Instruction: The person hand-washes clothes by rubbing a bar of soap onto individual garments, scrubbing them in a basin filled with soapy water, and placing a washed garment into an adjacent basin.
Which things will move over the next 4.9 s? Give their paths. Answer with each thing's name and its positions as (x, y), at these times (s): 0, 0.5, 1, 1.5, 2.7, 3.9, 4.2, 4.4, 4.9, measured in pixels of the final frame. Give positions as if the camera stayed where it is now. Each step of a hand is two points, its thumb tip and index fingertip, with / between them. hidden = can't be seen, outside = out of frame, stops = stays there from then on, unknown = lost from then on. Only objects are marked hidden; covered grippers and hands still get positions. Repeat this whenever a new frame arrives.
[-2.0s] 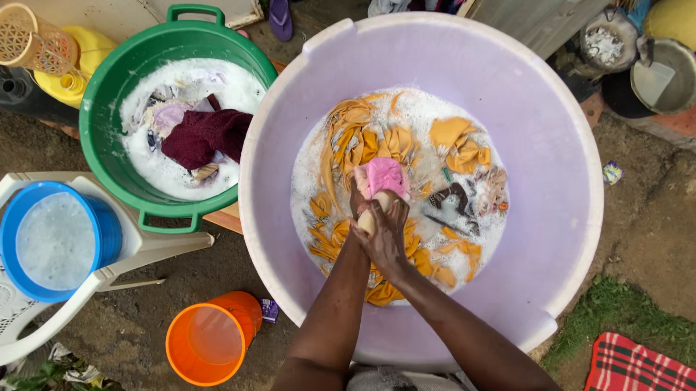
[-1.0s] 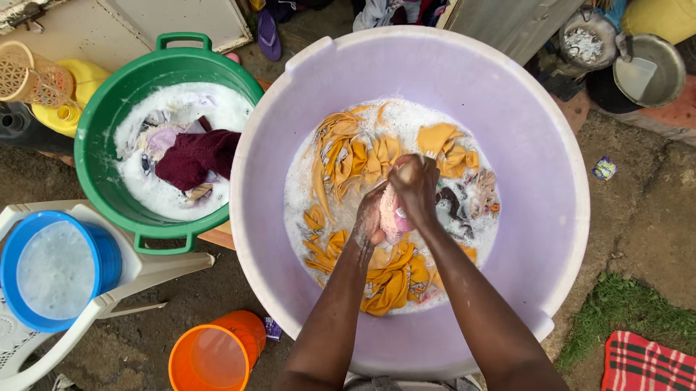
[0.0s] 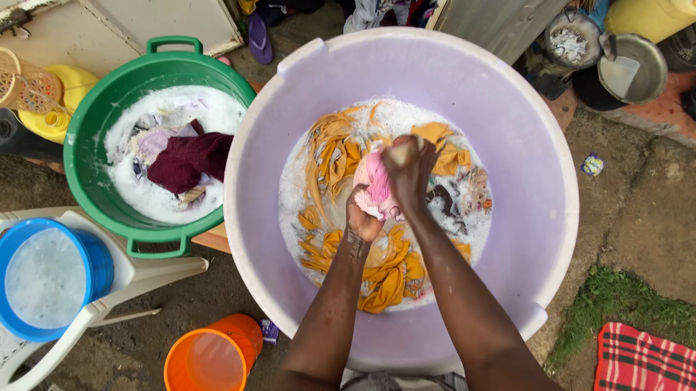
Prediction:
pink knitted baby hat: (376, 185) (391, 180) (402, 183) (408, 184) (380, 170) (376, 177) (398, 196) (407, 182) (395, 172)
beige bar of soap: (400, 153) (416, 145) (435, 157) (453, 167) (396, 189) (400, 188) (408, 176) (414, 168) (429, 146)
left hand: (373, 178)/(386, 171) (385, 181)/(400, 174) (378, 176)/(399, 169) (387, 192)/(378, 178) (368, 166)/(395, 156) (373, 179)/(389, 178) (367, 174)/(386, 168) (367, 169)/(374, 168) (385, 175)/(401, 164)
right hand: (369, 171)/(385, 159) (384, 154)/(396, 148) (431, 149)/(423, 154) (429, 173)/(441, 151) (386, 188)/(400, 172) (380, 189)/(393, 181) (414, 166)/(392, 175) (411, 166)/(406, 163) (375, 178)/(395, 158)

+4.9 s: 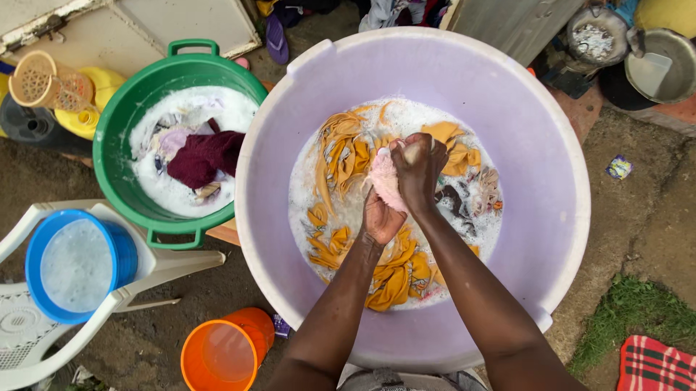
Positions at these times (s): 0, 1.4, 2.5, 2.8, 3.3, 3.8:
pink knitted baby hat: (386, 179) (397, 186) (387, 205) (381, 208) (362, 202) (376, 195)
beige bar of soap: (412, 153) (451, 175) stops
left hand: (377, 183)/(392, 172) (363, 196)/(364, 197) (388, 212)/(392, 211) (374, 212)/(373, 209) (364, 202)/(369, 200) (376, 205)/(380, 203)
right hand: (366, 185)/(385, 166) (421, 187)/(427, 165) (389, 184)/(391, 180) (390, 199)/(395, 188) (362, 215)/(365, 195) (368, 209)/(375, 182)

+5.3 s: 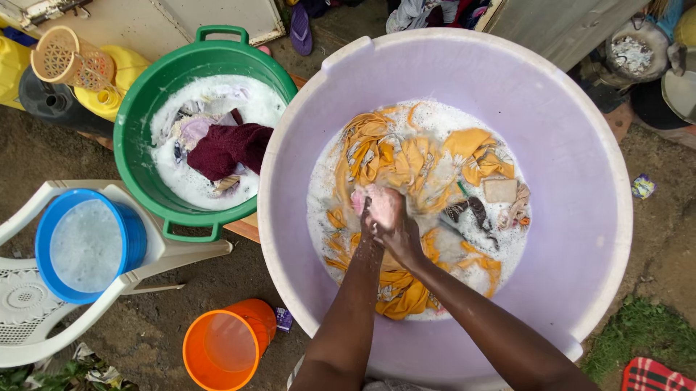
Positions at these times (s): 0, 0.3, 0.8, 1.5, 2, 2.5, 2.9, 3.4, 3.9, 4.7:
pink knitted baby hat: (374, 202) (410, 205) (419, 208) (405, 231) (375, 220) (413, 251) (415, 241) (399, 216) (407, 226) (411, 230)
left hand: (391, 197)/(393, 193) (404, 200)/(404, 196) (403, 209)/(402, 187) (398, 215)/(401, 207) (383, 210)/(386, 214) (402, 213)/(411, 216) (401, 222)/(405, 222) (383, 205)/(379, 207) (403, 196)/(411, 209) (390, 200)/(402, 207)
right hand: (376, 218)/(391, 193) (412, 198)/(431, 174) (435, 192)/(432, 183) (405, 193)/(410, 186) (375, 219)/(384, 213) (403, 203)/(412, 199) (410, 199)/(417, 196) (404, 185)/(404, 186) (392, 209)/(386, 204) (421, 185)/(420, 187)

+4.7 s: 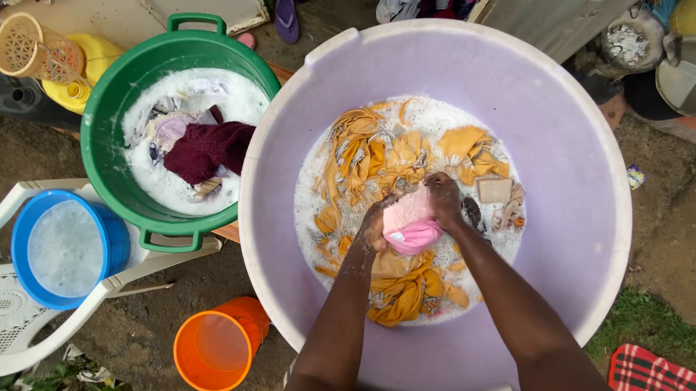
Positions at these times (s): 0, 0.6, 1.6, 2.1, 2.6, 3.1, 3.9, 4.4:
pink knitted baby hat: (411, 222) (377, 219) (401, 227) (414, 232) (407, 225) (380, 203) (386, 200) (396, 192)
left hand: (390, 190)/(403, 197) (397, 200)/(399, 197) (384, 215)/(387, 203) (401, 204)/(410, 196) (397, 206)/(405, 200) (388, 198)/(390, 192) (393, 191)/(404, 186) (397, 191)/(414, 191)
right hand: (423, 174)/(422, 176) (379, 203)/(380, 199) (383, 218)/(390, 197) (401, 201)/(404, 197) (409, 187)/(413, 181) (381, 207)/(386, 193) (374, 223)/(381, 208) (397, 207)/(399, 182)

